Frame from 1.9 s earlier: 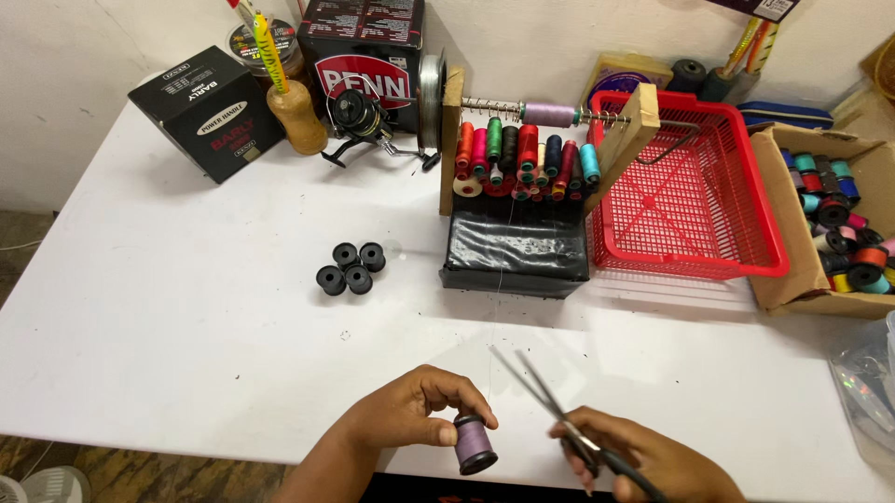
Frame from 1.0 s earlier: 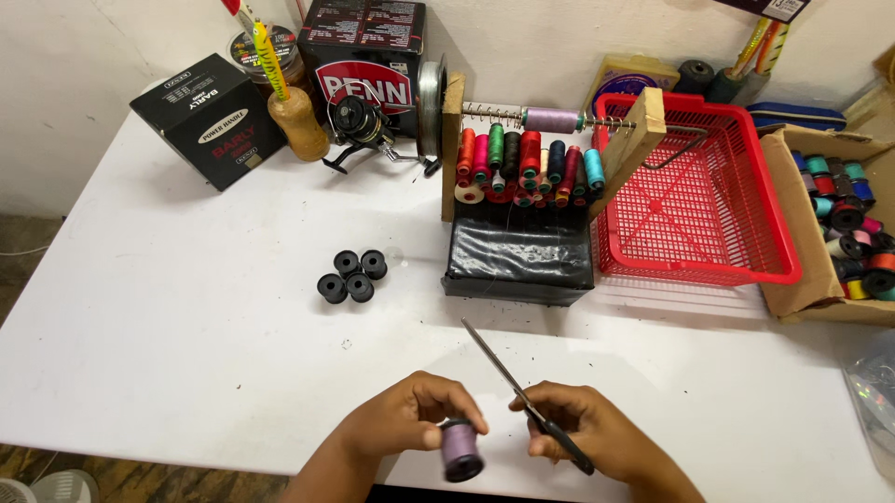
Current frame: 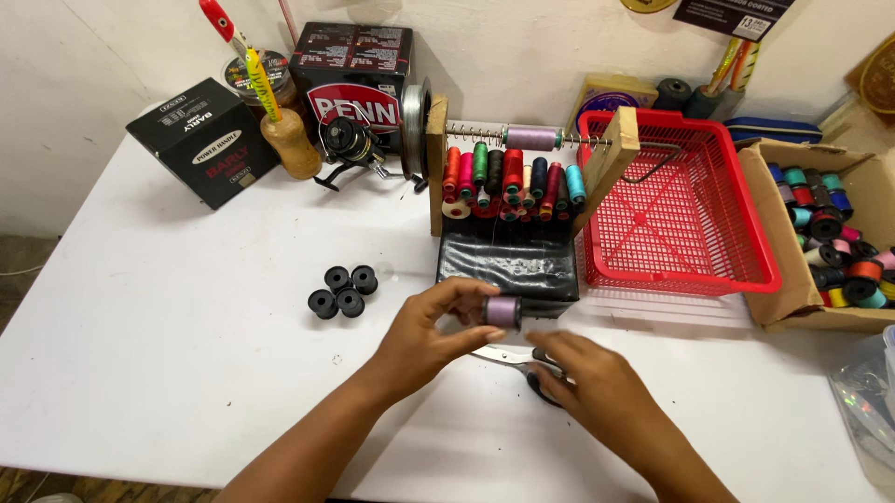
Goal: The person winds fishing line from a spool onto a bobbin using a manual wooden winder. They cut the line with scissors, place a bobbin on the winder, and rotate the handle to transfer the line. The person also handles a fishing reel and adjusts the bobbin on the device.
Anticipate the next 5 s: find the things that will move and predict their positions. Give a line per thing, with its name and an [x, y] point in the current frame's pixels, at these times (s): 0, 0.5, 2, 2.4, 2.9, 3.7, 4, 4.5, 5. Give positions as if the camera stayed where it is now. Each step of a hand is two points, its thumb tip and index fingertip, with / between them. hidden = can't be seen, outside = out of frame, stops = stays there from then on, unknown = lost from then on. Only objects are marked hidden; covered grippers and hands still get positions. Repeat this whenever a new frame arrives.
black bobbin with purple thread: [502, 312] [507, 314] [644, 163] hidden hidden hidden hidden hidden hidden
left hand: [498, 336]/[500, 297] [509, 339]/[500, 300] [531, 367]/[532, 339] [539, 376]/[540, 349] [536, 378]/[538, 348] [535, 379]/[537, 350] [530, 372]/[536, 345] [525, 358]/[526, 340] [420, 159]/[399, 125]
right hand: [533, 370]/[526, 336] [526, 336]/[522, 326] [642, 160]/[645, 164] [636, 153]/[632, 157] [620, 151]/[617, 159] [618, 159]/[618, 162] [625, 143]/[632, 153] [748, 92]/[733, 98] [849, 118]/[831, 118]

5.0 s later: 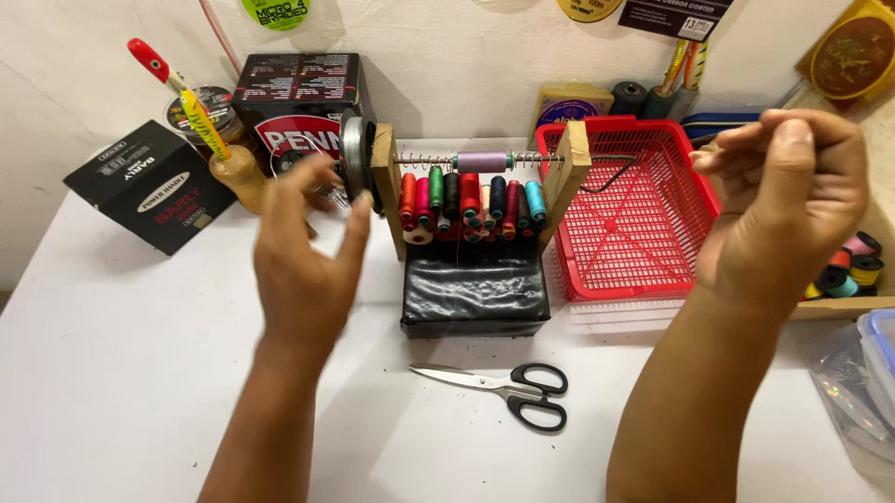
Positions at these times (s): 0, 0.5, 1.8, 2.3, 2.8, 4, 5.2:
gray fishing line spool: [358, 158] [352, 155] [337, 239] [366, 239] [363, 245] hidden [376, 270]
left hand: [361, 201]/[335, 167] [372, 183]/[343, 174] [350, 259]/[326, 252] [387, 256]/[357, 252] [386, 252]/[347, 233] [398, 270]/[375, 241] [395, 266]/[371, 231]
right hand: [791, 128]/[774, 128] [893, 226]/[838, 214] unknown

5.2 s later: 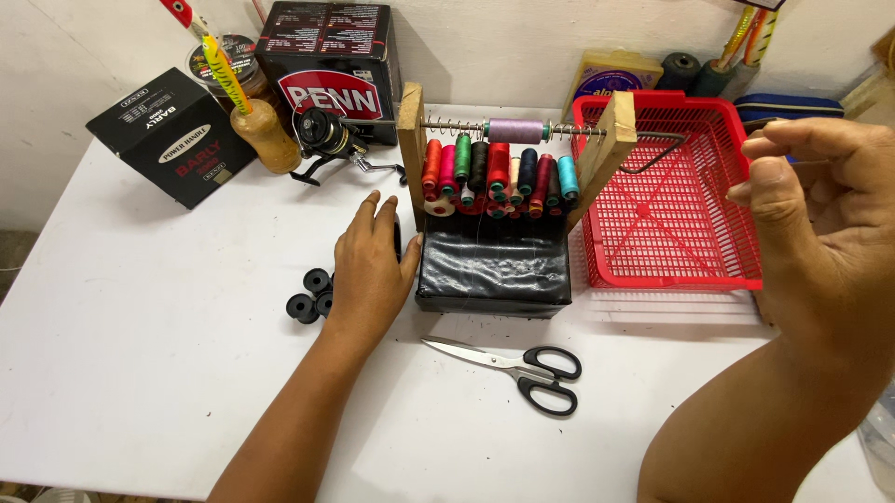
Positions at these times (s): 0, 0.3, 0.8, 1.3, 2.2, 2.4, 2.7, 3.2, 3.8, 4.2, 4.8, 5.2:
left hand: [415, 237]/[392, 199] [403, 220]/[392, 189] [494, 179]/[497, 170] [509, 189]/[513, 153] [523, 207]/[522, 170] [523, 208]/[522, 171] [525, 209]/[524, 173] [527, 211]/[527, 186] [531, 217]/[532, 189] [535, 219]/[532, 200] [537, 225]/[538, 199] [536, 226]/[536, 199]
right hand: [772, 155]/[778, 134] [771, 151]/[778, 133] [524, 152]/[534, 126] [528, 157]/[529, 129] [545, 149]/[528, 111] [548, 160]/[533, 100] [546, 147]/[531, 114] [549, 146]/[528, 115] [554, 153]/[533, 106] [555, 147]/[534, 116] [558, 145]/[537, 112] [561, 154]/[538, 122]

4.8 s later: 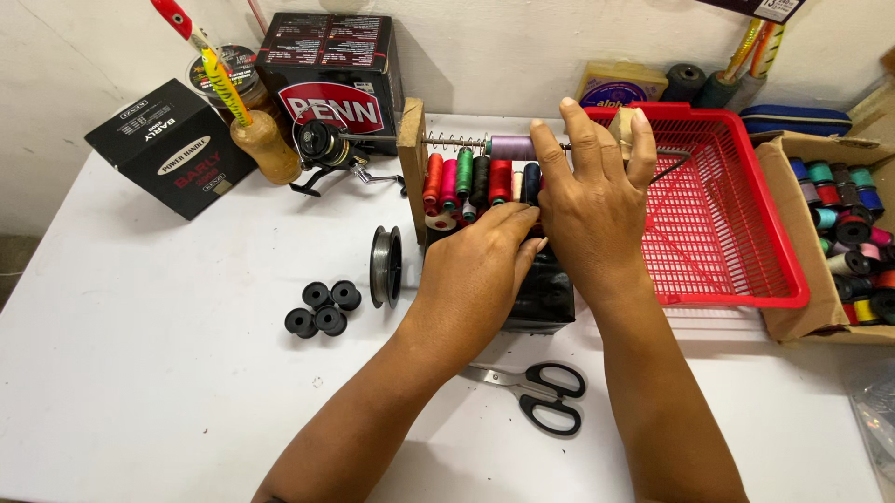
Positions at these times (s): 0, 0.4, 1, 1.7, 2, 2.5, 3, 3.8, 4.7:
left hand: [538, 243]/[539, 216] [537, 244]/[537, 216] [533, 243]/[528, 210] [522, 231]/[522, 204] [514, 222]/[515, 196] [529, 230]/[528, 195] [531, 229]/[536, 188] [525, 225]/[536, 184] [534, 222]/[536, 174]
right hand: [560, 161]/[538, 128] [563, 170]/[539, 138] [562, 177]/[542, 143] [563, 181]/[547, 151] [559, 178]/[541, 129] [559, 176]/[541, 140] [563, 177]/[545, 149] [558, 168]/[543, 124] [557, 173]/[546, 146]

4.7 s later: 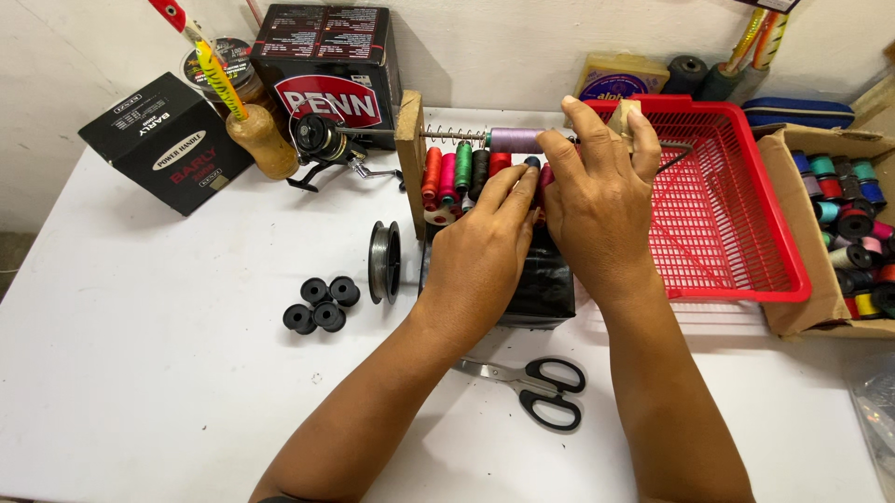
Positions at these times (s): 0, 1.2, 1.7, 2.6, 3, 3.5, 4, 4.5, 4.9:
metal crank rod: [668, 142] [668, 142] [662, 143] [664, 143] [676, 146] [689, 146] [702, 147] [723, 148] [740, 148]
left hand: [532, 216]/[534, 167] [521, 200]/[532, 169] [421, 135]/[425, 103] [420, 145]/[393, 101] stops
right hand: [556, 166]/[544, 138] [626, 144]/[611, 98] [693, 142]/[673, 144] [689, 148]/[673, 149] [714, 150]/[701, 151] [731, 151]/[719, 150] [745, 151]/[728, 148] [756, 151]/[742, 150] [782, 154]/[775, 148]

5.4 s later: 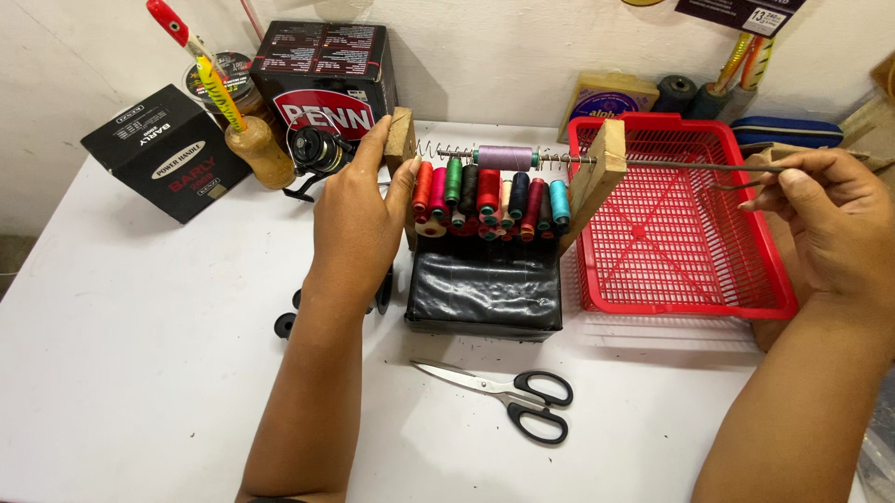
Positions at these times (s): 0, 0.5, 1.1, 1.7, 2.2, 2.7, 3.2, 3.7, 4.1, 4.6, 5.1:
metal crank rod: [741, 168] [739, 163] [751, 167] [760, 170] [764, 172] [762, 174] [763, 178] [768, 176] stops
metal spring with washer: [445, 151] [445, 151] [466, 154] [467, 154] [466, 153] [450, 117] [464, 297] [487, 291] [500, 287] [505, 282] [510, 288]
left hand: [412, 159]/[388, 118] [442, 174]/[430, 100] [467, 166]/[452, 157] [476, 167]/[455, 154] [476, 167]/[455, 151] [472, 136]/[467, 108] [485, 303]/[483, 274] [516, 299]/[511, 270] [511, 298]/[501, 284] [516, 297]/[517, 265] [517, 301]/[520, 268]
right hand: [784, 174]/[781, 171] [786, 169]/[781, 166] [794, 173]/[787, 168] [805, 176]/[799, 173] [812, 179]/[807, 176] [813, 180]/[808, 178] [812, 184]/[810, 183] [820, 182]/[813, 180] stops

